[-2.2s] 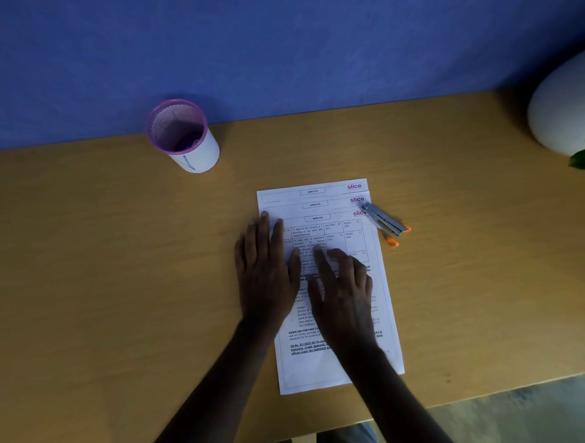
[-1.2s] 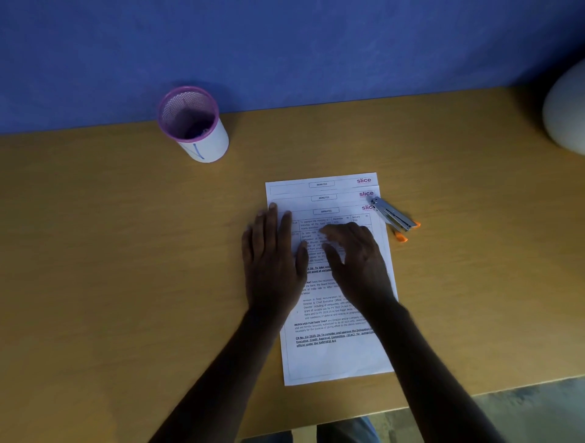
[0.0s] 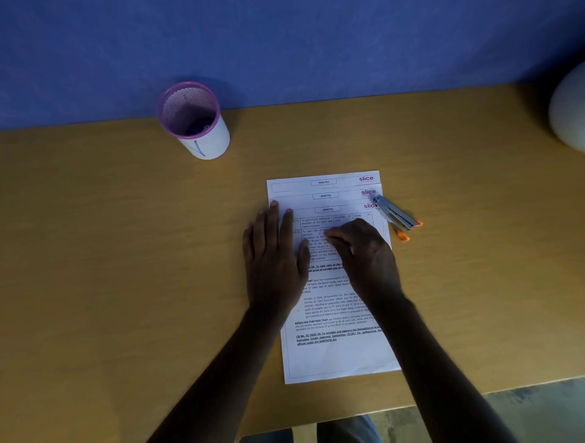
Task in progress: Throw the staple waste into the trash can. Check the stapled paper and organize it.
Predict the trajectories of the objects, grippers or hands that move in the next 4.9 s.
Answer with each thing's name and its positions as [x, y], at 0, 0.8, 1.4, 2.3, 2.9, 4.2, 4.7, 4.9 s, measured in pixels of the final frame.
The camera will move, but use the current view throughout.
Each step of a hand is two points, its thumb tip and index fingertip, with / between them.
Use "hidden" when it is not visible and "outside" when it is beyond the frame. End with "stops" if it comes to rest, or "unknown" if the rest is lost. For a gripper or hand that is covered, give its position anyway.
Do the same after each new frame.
small grey and orange stapler: [396, 215] [396, 215] [396, 215] [396, 215] [396, 215] hidden [380, 202] [389, 214]
tiny used metal staple: hidden hidden hidden [329, 239] [320, 227] [179, 98] hidden hidden
left hand: [299, 238]/[281, 212] [299, 238]/[282, 212] [300, 238]/[282, 211] [300, 239]/[282, 212] [298, 238]/[280, 208] [212, 137]/[156, 124] [318, 232]/[293, 203] [315, 232]/[292, 202]
right hand: [334, 240]/[331, 235] [330, 238]/[334, 232] [330, 235]/[336, 233] [330, 232]/[337, 238] [320, 227]/[325, 231] [183, 92]/[188, 82] [365, 219]/[380, 198] [389, 231]/[393, 208]

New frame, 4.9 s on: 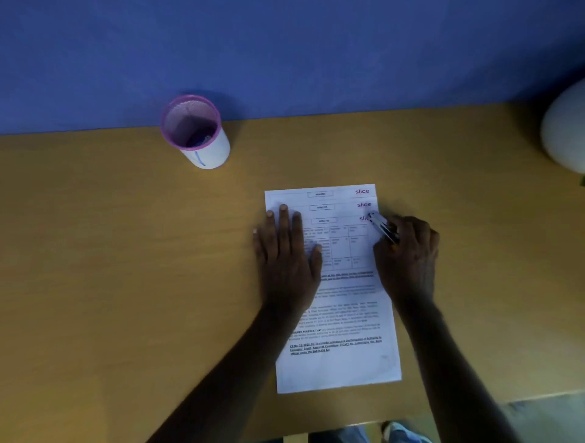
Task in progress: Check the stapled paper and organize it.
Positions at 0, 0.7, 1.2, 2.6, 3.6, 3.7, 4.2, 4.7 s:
stack of printed white papers: [329, 284] [329, 284] [329, 284] [334, 263] [367, 140] [369, 141] [365, 154] [360, 159]
small grey and orange stapler: [387, 229] [418, 186] [423, 188] [423, 188] hidden hidden hidden hidden
left hand: [314, 244]/[292, 214] [313, 242]/[290, 213] [304, 220]/[276, 193] [292, 205]/[297, 193] [324, 137]/[324, 104] [321, 132]/[314, 98] [318, 138]/[313, 108] [305, 129]/[312, 107]
right hand: [387, 245]/[391, 222] [403, 205]/[428, 183] [354, 261]/[378, 241] [373, 230]/[394, 214] [396, 170]/[405, 142] [406, 168]/[415, 140] [401, 174]/[412, 147] [392, 184]/[399, 160]

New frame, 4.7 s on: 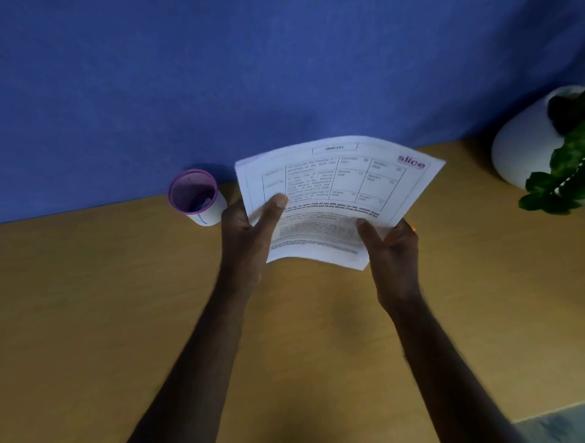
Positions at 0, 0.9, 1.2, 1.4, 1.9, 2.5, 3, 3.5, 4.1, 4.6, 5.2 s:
stack of printed white papers: [326, 208] [309, 281] [310, 282] [311, 282] [308, 301] [307, 301] [308, 303] [308, 304] [308, 301] [306, 302] [306, 294]
small grey and orange stapler: hidden [394, 219] [404, 217] [386, 213] [313, 216] [315, 216] [308, 229] [308, 231] [347, 195] [378, 178] [381, 185]
left hand: [279, 192]/[282, 176] [274, 233]/[282, 232] [273, 233]/[281, 229] [271, 231]/[282, 232] [286, 238]/[292, 249] [284, 237]/[290, 239] [289, 239]/[294, 239] [291, 242]/[293, 243] [277, 241]/[286, 247] [270, 243]/[280, 250] [268, 238]/[281, 240]
right hand: [359, 223]/[361, 204] [391, 237]/[405, 225] [397, 212]/[406, 214] [369, 200]/[385, 208] [298, 224]/[308, 213] [299, 229]/[307, 204] [295, 243]/[297, 217] [296, 237]/[303, 225] [338, 199]/[338, 187] [383, 181]/[381, 172] [371, 222]/[382, 210]

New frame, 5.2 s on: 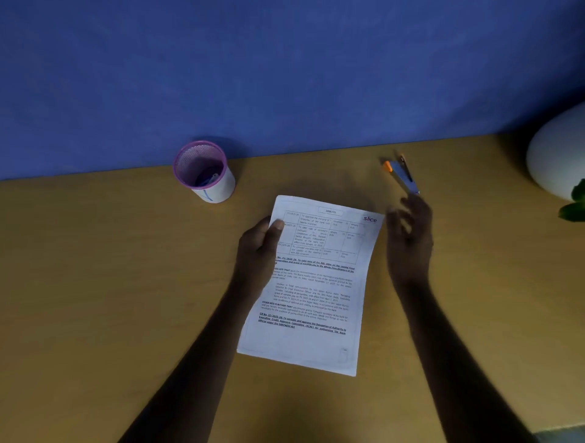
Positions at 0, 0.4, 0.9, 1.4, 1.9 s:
stack of printed white papers: [314, 283] [309, 270] [326, 244] [314, 246] [312, 248]
left hand: [279, 221]/[292, 225] [259, 215]/[274, 216] [270, 265]/[272, 277] [264, 273]/[258, 292] [264, 271]/[254, 281]
right hand: [391, 215]/[403, 203] [353, 295]/[352, 290] [369, 270]/[364, 264] [361, 270]/[367, 246] [358, 275]/[369, 246]

